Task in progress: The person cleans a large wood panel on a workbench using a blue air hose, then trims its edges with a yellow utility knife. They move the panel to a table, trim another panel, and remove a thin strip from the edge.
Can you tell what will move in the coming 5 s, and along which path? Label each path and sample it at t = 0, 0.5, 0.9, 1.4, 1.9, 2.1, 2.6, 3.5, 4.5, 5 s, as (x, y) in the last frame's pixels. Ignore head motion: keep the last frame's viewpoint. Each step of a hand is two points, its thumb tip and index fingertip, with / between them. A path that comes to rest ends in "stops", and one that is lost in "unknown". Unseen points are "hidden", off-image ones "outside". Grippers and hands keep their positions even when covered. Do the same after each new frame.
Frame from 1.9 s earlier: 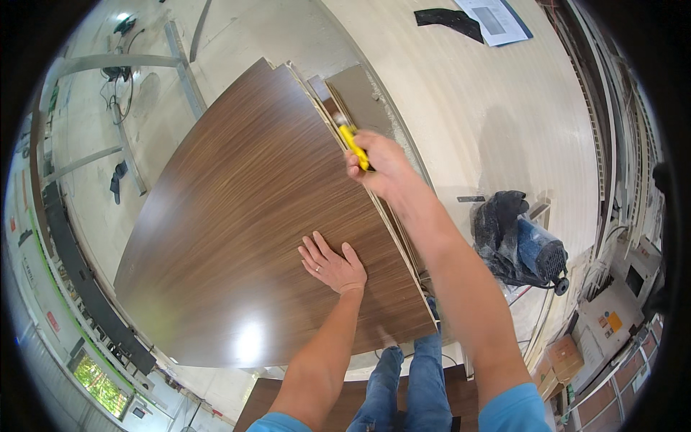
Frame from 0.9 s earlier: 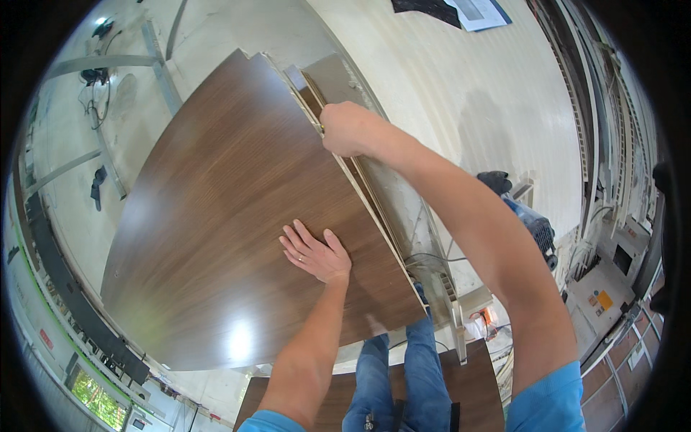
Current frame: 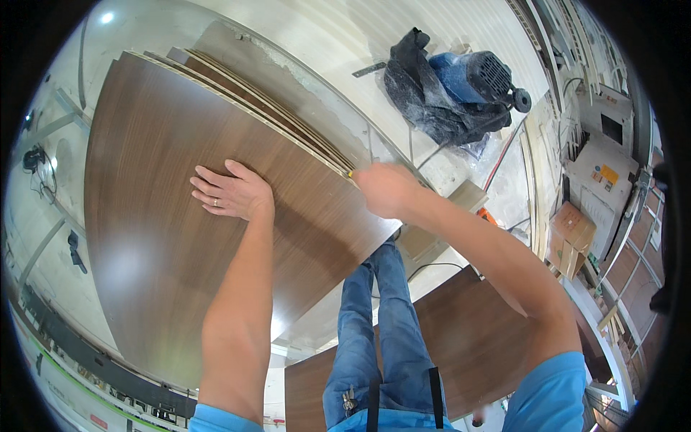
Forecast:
yellow utility knife: (351, 174) (446, 244) (422, 247) (423, 247) (398, 277) (406, 249) (290, 327) (214, 378) (199, 398) (194, 404)
left hand: (230, 161)/(197, 170) (224, 161)/(193, 170) (227, 160)/(196, 169) (277, 223)/(250, 208) (374, 325)/(374, 321) (373, 339)/(375, 332) (362, 361)/(365, 351) (310, 402)/(308, 395) (268, 418)/(269, 411) (244, 419)/(246, 415)
right hand: (375, 194)/(371, 192) (453, 263)/(447, 245) (423, 264)/(425, 266) (424, 261)/(427, 267) (406, 279)/(419, 288) (411, 252)/(423, 259) (284, 328)/(295, 326) (219, 380)/(219, 376) (235, 395)/(238, 391) (201, 404)/(204, 406)

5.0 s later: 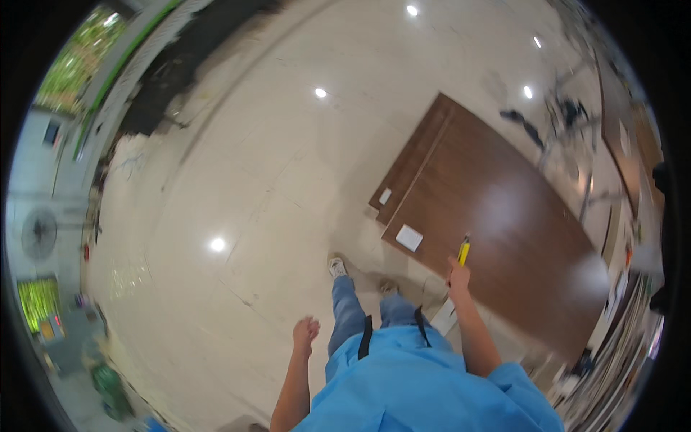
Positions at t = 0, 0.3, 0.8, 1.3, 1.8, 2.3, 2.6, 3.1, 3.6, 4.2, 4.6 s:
yellow utility knife: (463, 253) (428, 308) (397, 288) (399, 290) (396, 274) (392, 268) (394, 269) (396, 270) (418, 267) (446, 201) (449, 202)
large brown wood panel with white label: (502, 221) (502, 221) (484, 215) (476, 217) (480, 203) (470, 203) (474, 199) (474, 195) (467, 192) stops
left hand: (308, 314)/(313, 315) (334, 230)/(335, 234) (417, 181)/(409, 185) (424, 181)/(421, 190) (420, 165)/(420, 174) (418, 168)/(409, 177) (422, 166)/(416, 177) (424, 167)/(415, 179) (408, 163)/(401, 168) (369, 243)/(360, 241) (390, 287)/(381, 290)
right hand: (449, 260)/(449, 268) (421, 299)/(413, 304) (400, 278)/(390, 279) (405, 280)/(399, 279) (397, 263)/(391, 268) (403, 262)/(395, 263) (404, 265)/(396, 264) (405, 265)/(395, 265) (420, 256)/(409, 266) (443, 198)/(441, 204) (447, 197)/(445, 204)

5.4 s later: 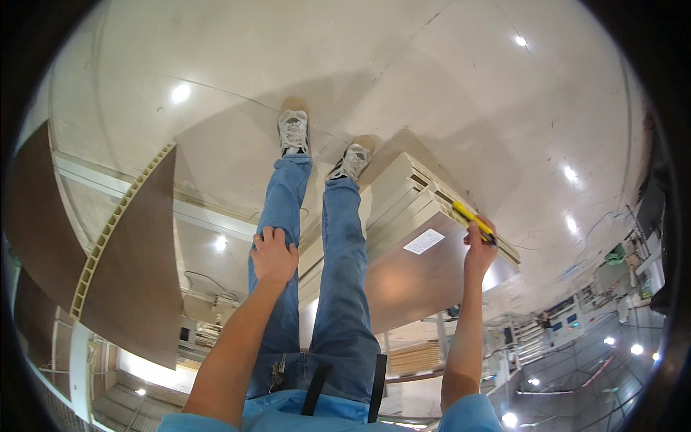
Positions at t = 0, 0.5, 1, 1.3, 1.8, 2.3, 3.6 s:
yellow utility knife: (473, 220) (447, 193) (422, 187) (420, 176) (417, 154) (420, 156) (532, 246)
left hand: (291, 248)/(280, 238) (303, 249)/(292, 243) (304, 250)/(294, 246) (305, 251)/(295, 246) (306, 252)/(298, 249) (310, 254)/(302, 253) (276, 225)/(276, 221)
right hand: (473, 221)/(474, 217) (444, 193)/(448, 188) (419, 185)/(422, 176) (415, 176)/(420, 170) (414, 160)/(419, 154) (415, 156)/(421, 150) (539, 227)/(534, 229)

